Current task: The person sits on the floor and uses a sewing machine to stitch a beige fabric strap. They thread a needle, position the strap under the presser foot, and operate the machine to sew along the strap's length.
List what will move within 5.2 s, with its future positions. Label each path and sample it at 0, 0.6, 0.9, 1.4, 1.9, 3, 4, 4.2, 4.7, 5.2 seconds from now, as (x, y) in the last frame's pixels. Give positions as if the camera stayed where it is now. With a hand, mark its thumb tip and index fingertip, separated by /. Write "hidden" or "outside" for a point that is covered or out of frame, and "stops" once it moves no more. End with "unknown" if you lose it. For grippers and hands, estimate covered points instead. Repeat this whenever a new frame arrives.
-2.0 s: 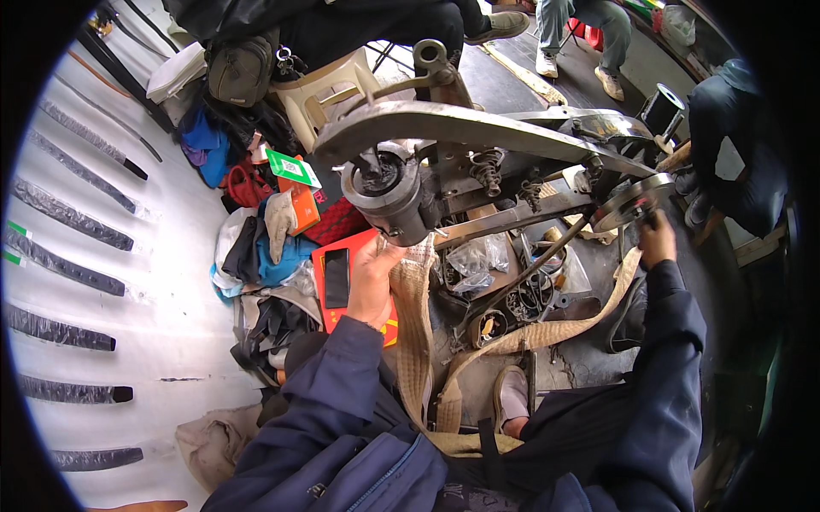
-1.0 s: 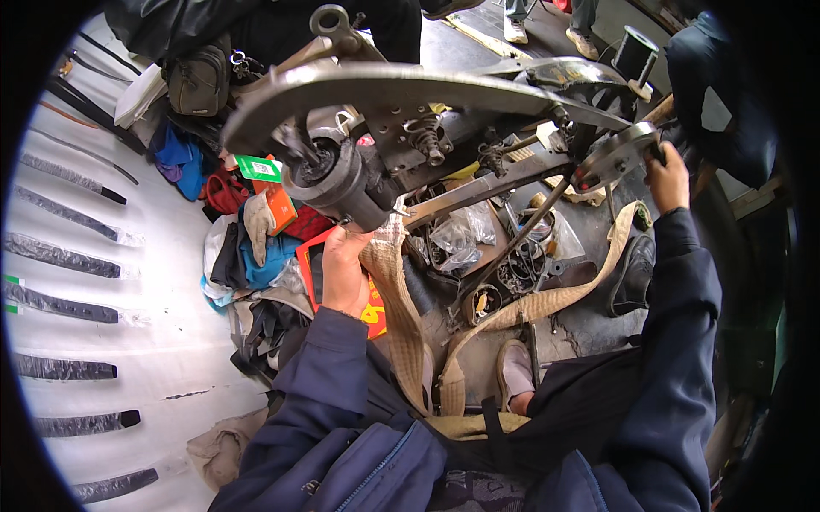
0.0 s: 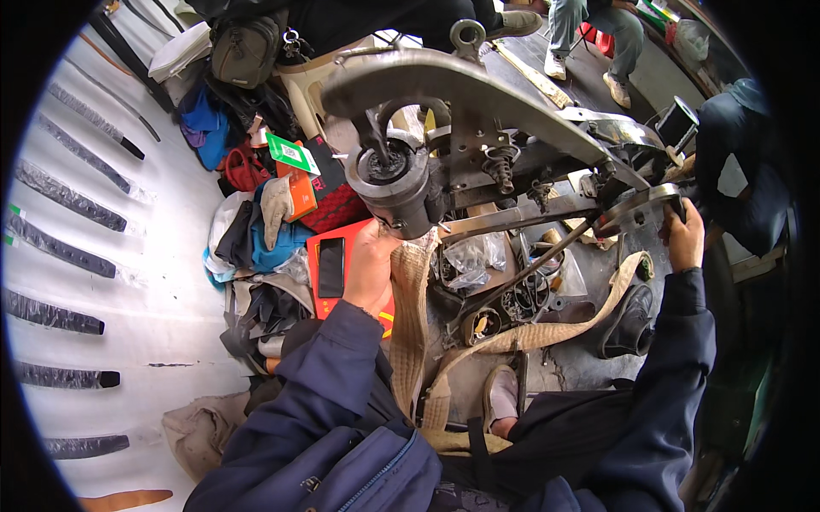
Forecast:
beige fabric strap: (409, 320) (409, 316) (408, 315) (411, 317) (415, 318) (407, 315) (397, 333) (415, 317) (420, 314) (407, 325)
sewing machine hand wheel: (639, 209) (639, 208) (636, 210) (637, 208) (636, 208) (642, 207) (641, 209) (643, 207) (656, 200) (648, 207)
left hand: (406, 231)/(414, 214) (408, 228)/(418, 214) (394, 231)/(410, 219) (402, 240)/(411, 225) (402, 237)/(408, 222) (408, 237)/(415, 220) (446, 264)/(402, 189) (425, 243)/(405, 211) (427, 239)/(409, 208) (424, 245)/(412, 207)
right hand: (667, 207)/(666, 211) (667, 210)/(667, 210) (602, 246)/(603, 244) (619, 239)/(618, 241) (656, 217)/(657, 218) (610, 236)/(611, 234) (603, 240)/(607, 247) (653, 211)/(651, 213) (642, 227)/(644, 229) (667, 212)/(666, 210)

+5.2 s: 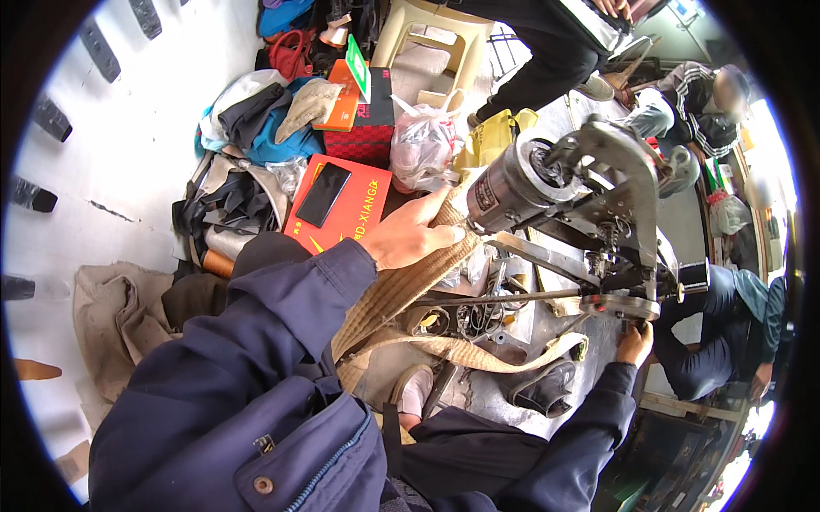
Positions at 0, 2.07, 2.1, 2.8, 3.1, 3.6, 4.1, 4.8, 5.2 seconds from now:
beige fabric strap: (395, 292) (428, 294) (429, 294) (415, 290) (409, 286) (410, 282) (431, 282) stops
left hand: (459, 230)/(457, 189) (443, 222)/(458, 188) (445, 223)/(460, 189) (436, 197)/(451, 197) (448, 198)/(463, 194) (466, 197)/(478, 206) (476, 211)/(475, 222) (481, 191)/(483, 211) (474, 201)/(478, 202)
right hand: (632, 321)/(632, 319) (612, 319)/(618, 317) (603, 318)/(607, 316) (638, 318)/(640, 319) (637, 317)/(639, 318) (598, 320)/(600, 318) (642, 322)/(642, 318) (611, 322)/(610, 325) (644, 320)/(641, 323)

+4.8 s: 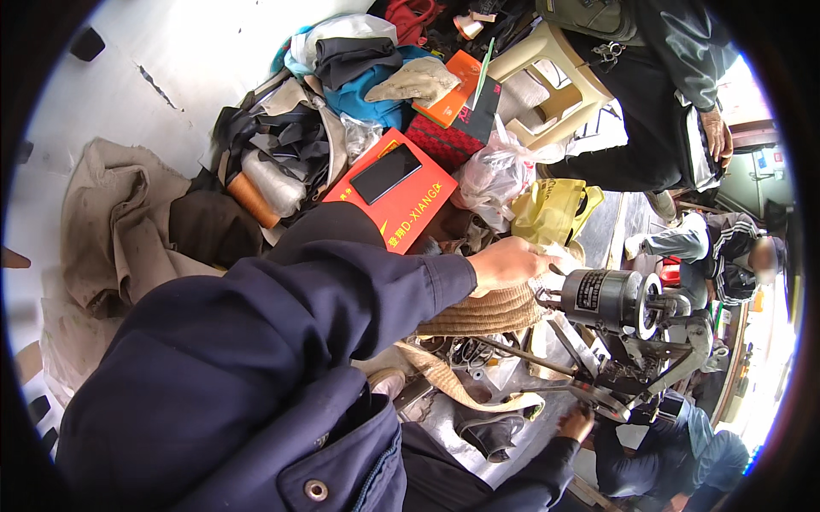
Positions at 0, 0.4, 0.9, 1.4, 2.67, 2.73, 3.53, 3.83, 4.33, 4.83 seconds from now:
left hand: (553, 261)/(544, 277) (544, 268)/(543, 267) (546, 271)/(540, 269) (544, 271)/(544, 265) (541, 270)/(534, 272) (542, 271)/(535, 272) (541, 274)/(536, 273) stops
right hand: (578, 403)/(576, 406) (608, 415)/(604, 417) (603, 417)/(605, 415) (604, 416)/(604, 415) (562, 393)/(558, 397) (579, 399)/(573, 404) (582, 405)/(580, 407) (602, 416)/(599, 416) (600, 413)/(599, 413) (597, 411)/(594, 411)

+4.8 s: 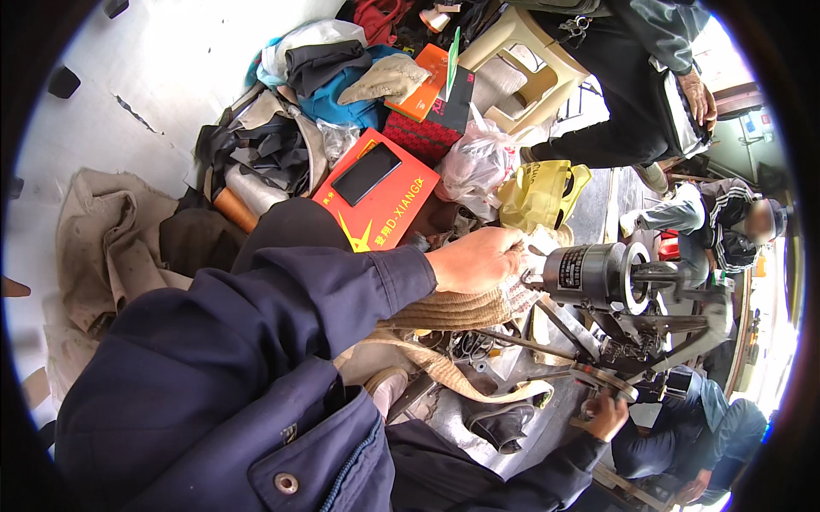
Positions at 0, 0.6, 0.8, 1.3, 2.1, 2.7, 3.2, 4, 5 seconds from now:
left hand: (523, 260)/(515, 258) (518, 262)/(516, 260) (519, 269)/(523, 257) (515, 269)/(521, 259) (512, 270)/(516, 267) (512, 274)/(513, 268) (509, 276)/(510, 267) (507, 278)/(506, 267) (518, 258)/(521, 259)
right hand: (605, 393)/(602, 394) (616, 397)/(615, 395) (581, 386)/(581, 388) (601, 392)/(601, 392) (574, 379)/(571, 384) (581, 381)/(577, 385) (569, 378)/(566, 382) (610, 392)/(608, 394) (592, 392)/(593, 392)

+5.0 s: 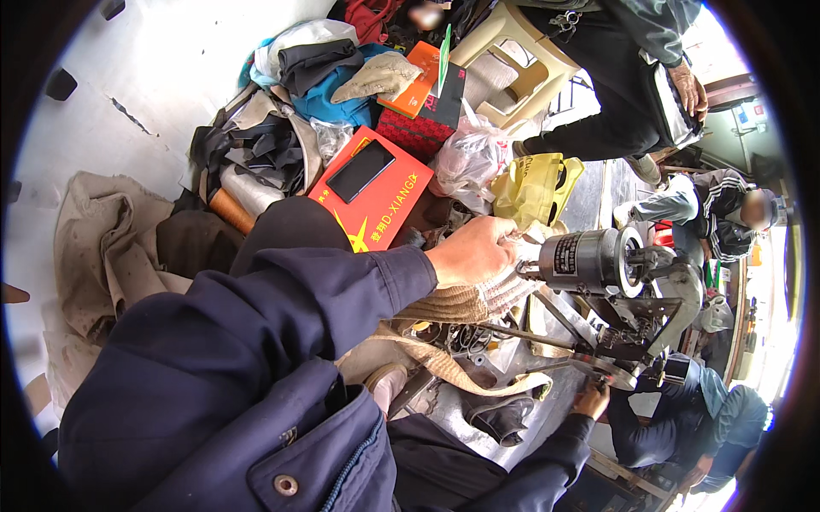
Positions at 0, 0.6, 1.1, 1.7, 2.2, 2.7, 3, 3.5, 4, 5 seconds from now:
right hand: (591, 382)/(592, 382) (611, 386)/(611, 385) (609, 384)/(609, 382) (576, 367)/(573, 374) (569, 371)/(568, 374) (600, 381)/(600, 379) (579, 370)/(577, 378) (564, 368)/(563, 374) (573, 372)/(573, 376) (615, 384)/(620, 376)

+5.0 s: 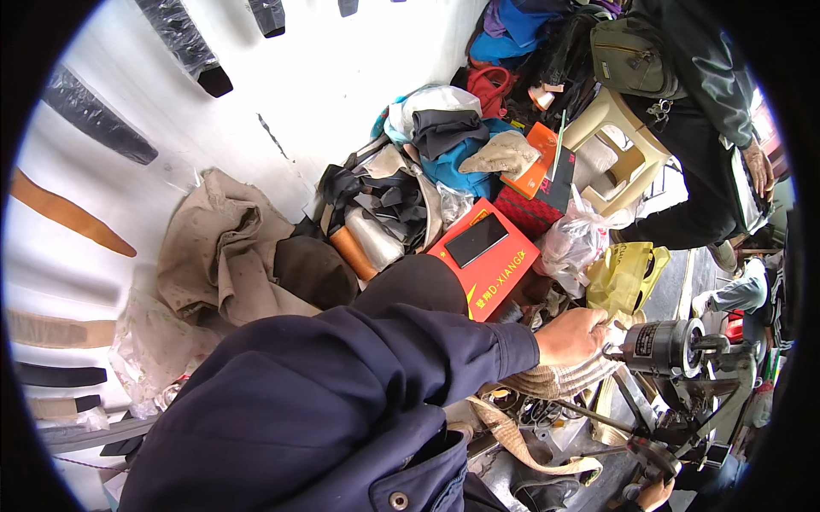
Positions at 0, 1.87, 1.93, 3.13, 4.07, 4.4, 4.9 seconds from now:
right hand: (659, 473)/(666, 466) (650, 463)/(647, 466) (663, 473)/(662, 473) (660, 473)/(663, 470) (661, 474)/(662, 473) (659, 475)/(661, 473) (640, 457)/(638, 458)

